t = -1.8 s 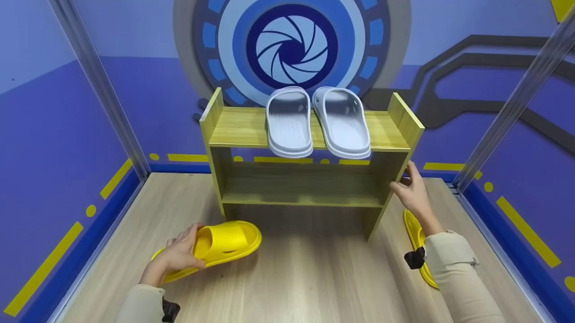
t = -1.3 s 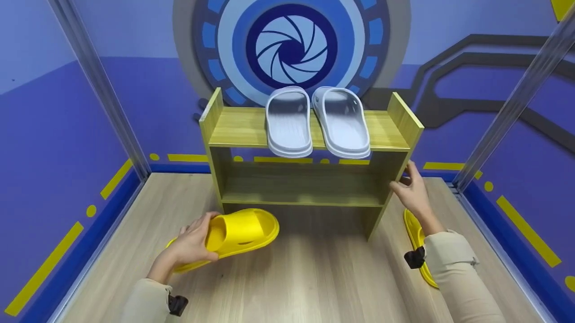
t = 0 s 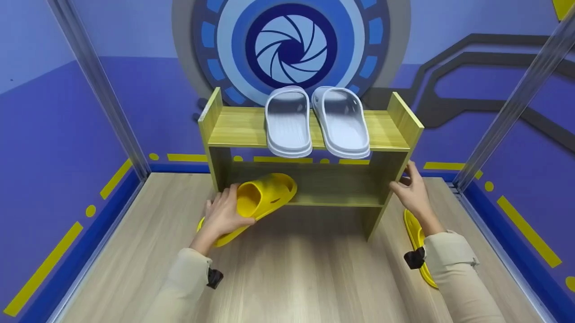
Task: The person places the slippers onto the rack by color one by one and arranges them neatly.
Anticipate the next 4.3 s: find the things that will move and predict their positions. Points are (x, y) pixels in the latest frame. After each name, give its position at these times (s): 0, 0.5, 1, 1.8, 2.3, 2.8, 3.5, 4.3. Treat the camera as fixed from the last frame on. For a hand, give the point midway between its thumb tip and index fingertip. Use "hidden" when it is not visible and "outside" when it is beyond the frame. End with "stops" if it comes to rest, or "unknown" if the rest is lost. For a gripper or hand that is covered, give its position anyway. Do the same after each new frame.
yellow slipper: (252, 205) (256, 198) (257, 197) (254, 200) (264, 197) (278, 192) (282, 187) (282, 188)
left hand: (251, 205) (255, 199) (254, 199) (232, 222) (247, 220) (266, 217) (279, 211) (220, 166)

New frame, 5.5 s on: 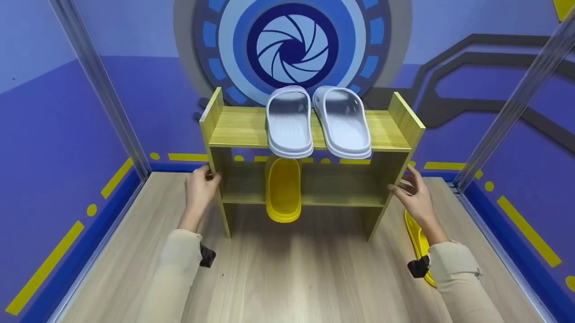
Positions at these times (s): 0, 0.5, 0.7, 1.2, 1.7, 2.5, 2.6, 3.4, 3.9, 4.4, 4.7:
yellow slipper: (422, 245) (422, 245) (422, 245) (429, 244) (429, 243) (429, 243) (428, 243) (410, 238) (414, 243) (421, 246) (423, 251)
right hand: (399, 178) (427, 206) (433, 215) (434, 239) (432, 243) (432, 244) (431, 243) (415, 239) (417, 242) (427, 246) (427, 250)

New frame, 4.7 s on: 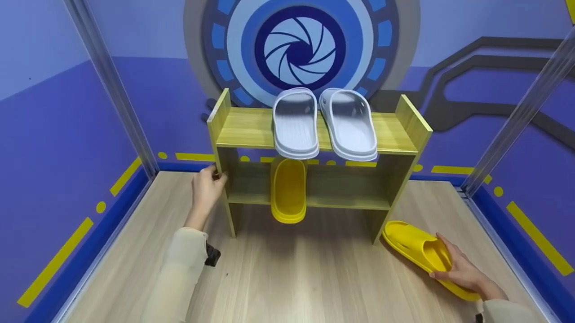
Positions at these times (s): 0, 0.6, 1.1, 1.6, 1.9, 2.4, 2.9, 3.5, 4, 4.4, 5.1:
yellow slipper: (429, 256) (427, 269) (409, 269) (390, 260) (381, 251) (367, 219) (360, 202) (357, 195) stops
right hand: (434, 255) (433, 266) (417, 268) (398, 260) (392, 252) (378, 225) (370, 208) (365, 200) (366, 200) (371, 213) (379, 222)

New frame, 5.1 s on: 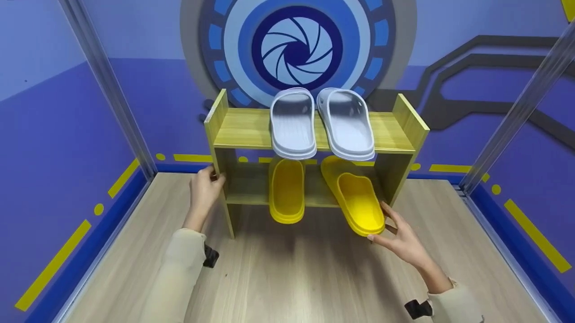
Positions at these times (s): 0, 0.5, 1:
yellow slipper: (354, 195) (340, 190) (335, 187)
right hand: (377, 221) (359, 218) (351, 217)

